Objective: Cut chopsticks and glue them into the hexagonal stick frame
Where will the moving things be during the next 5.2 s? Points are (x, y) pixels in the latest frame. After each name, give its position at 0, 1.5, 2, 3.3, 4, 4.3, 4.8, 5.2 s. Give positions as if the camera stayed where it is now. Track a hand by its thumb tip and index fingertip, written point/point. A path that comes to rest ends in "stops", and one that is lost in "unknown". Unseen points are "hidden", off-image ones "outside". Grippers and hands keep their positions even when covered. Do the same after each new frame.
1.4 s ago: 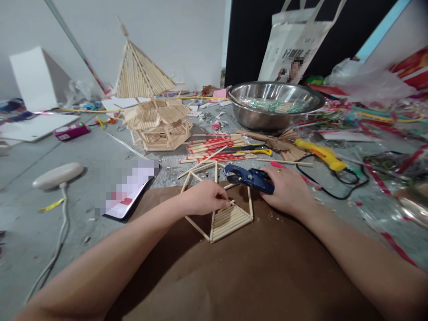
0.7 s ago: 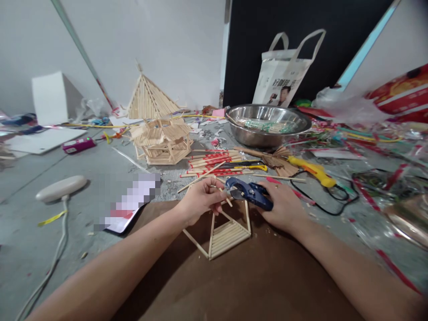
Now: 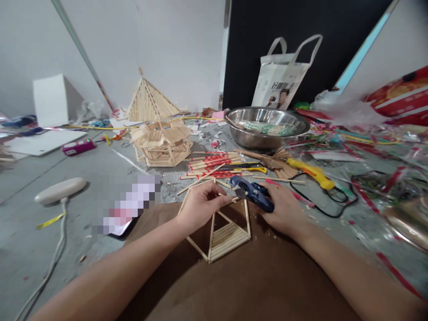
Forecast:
blue cutting pliers: (257, 194) (253, 200) (253, 202) (253, 203) (253, 204) (253, 204) (253, 204) (256, 196)
left hand: (230, 198)/(223, 198) (225, 201)/(226, 209) (222, 200)/(221, 211) (222, 201)/(219, 214) (222, 201)/(221, 213) (222, 202)/(221, 214) (224, 201)/(224, 212) (230, 202)/(230, 209)
right hand: (256, 203)/(257, 186) (254, 208)/(253, 190) (254, 209)/(252, 191) (254, 211)/(252, 194) (255, 211)/(252, 198) (254, 211)/(253, 198) (256, 210)/(254, 201) (257, 203)/(255, 190)

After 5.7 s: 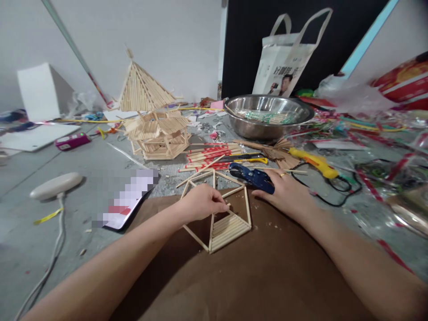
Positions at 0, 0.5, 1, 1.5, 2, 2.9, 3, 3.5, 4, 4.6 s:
blue cutting pliers: (258, 179) (255, 182) (254, 183) (252, 189) stops
yellow hot glue gun: (316, 162) (316, 162) (316, 162) (316, 162) (316, 162) (316, 150) (321, 139) (282, 182) (266, 209) (266, 209)
short wooden chopstick piece: (226, 206) (225, 212) (226, 212) (225, 213) (224, 212) (223, 199) (218, 197) (214, 179) stops
left hand: (228, 207)/(224, 211) (226, 214)/(223, 216) (230, 215)/(222, 220) (230, 217)/(222, 219) (230, 217)/(221, 220) (227, 201)/(220, 209) (225, 198)/(219, 205) (218, 177)/(215, 182) stops
right hand: (254, 191)/(263, 171) (251, 193)/(260, 172) (254, 191)/(257, 175) (242, 224)/(229, 215) (256, 194)/(252, 195) (312, 150)/(319, 161) (314, 147)/(316, 154) (265, 194)/(261, 187) (250, 215)/(255, 205) (251, 214)/(255, 206)

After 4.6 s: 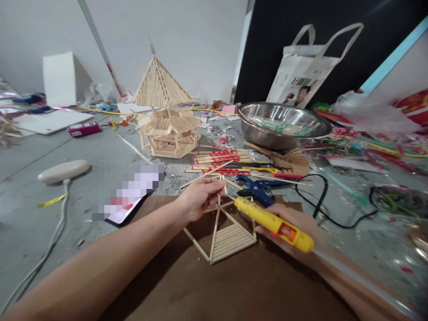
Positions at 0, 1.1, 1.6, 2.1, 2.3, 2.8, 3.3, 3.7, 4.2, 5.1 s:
yellow hot glue gun: (276, 225) hidden (291, 199) (291, 200) (291, 200) (292, 200) (290, 201) (348, 165) (316, 168) (315, 178)
short wooden chopstick piece: (223, 185) (231, 196) (233, 199) (233, 199) (233, 200) (233, 200) (233, 197) (229, 205) (227, 213) (226, 222)
left hand: (226, 183)/(223, 189) (234, 192)/(229, 199) (239, 197)/(231, 204) (239, 197)/(231, 204) (239, 197)/(231, 205) (238, 197)/(232, 205) (237, 193)/(231, 200) (235, 204)/(227, 209) (228, 213)/(225, 217) (230, 223)/(227, 224)

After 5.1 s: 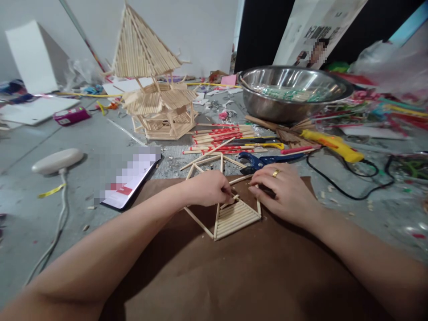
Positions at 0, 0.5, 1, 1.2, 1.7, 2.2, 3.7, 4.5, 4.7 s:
right hand: (252, 188)/(253, 186) (250, 194)/(247, 195) (249, 201)/(243, 198) (249, 201)/(242, 199) (248, 203)/(242, 200) (248, 203)/(242, 202) stops

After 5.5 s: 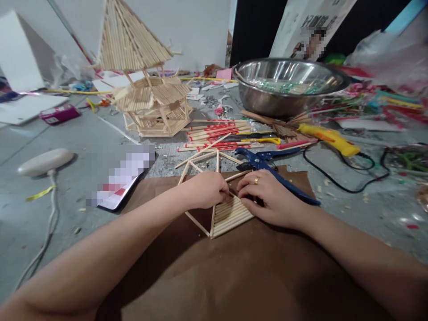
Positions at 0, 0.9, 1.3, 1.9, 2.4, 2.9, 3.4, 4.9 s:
right hand: (243, 199)/(240, 201) (244, 200)/(241, 201) (244, 200)/(240, 202) (244, 200)/(240, 201) (244, 200)/(237, 199) (238, 193)/(242, 194) (237, 194)/(241, 194) (255, 187)/(248, 185)

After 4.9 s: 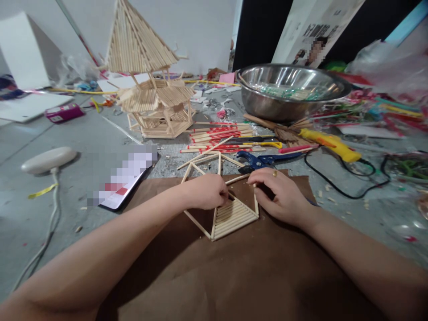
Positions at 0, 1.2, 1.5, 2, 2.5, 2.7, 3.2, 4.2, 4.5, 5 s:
left hand: (227, 201)/(222, 206) (228, 199)/(219, 203) (225, 203)/(216, 203) (220, 206)/(212, 210) (218, 209)/(210, 214) (218, 209)/(210, 214) (219, 209)/(209, 214) (222, 192)/(211, 198) (224, 196)/(212, 210) (216, 186)/(213, 185)
right hand: (257, 190)/(250, 188) (249, 201)/(240, 198) (245, 219)/(227, 203) (240, 229)/(223, 209) (237, 228)/(221, 210) (237, 229)/(221, 211) (237, 229)/(221, 211) (243, 202)/(242, 201) (239, 204)/(240, 204) (260, 180)/(254, 171)

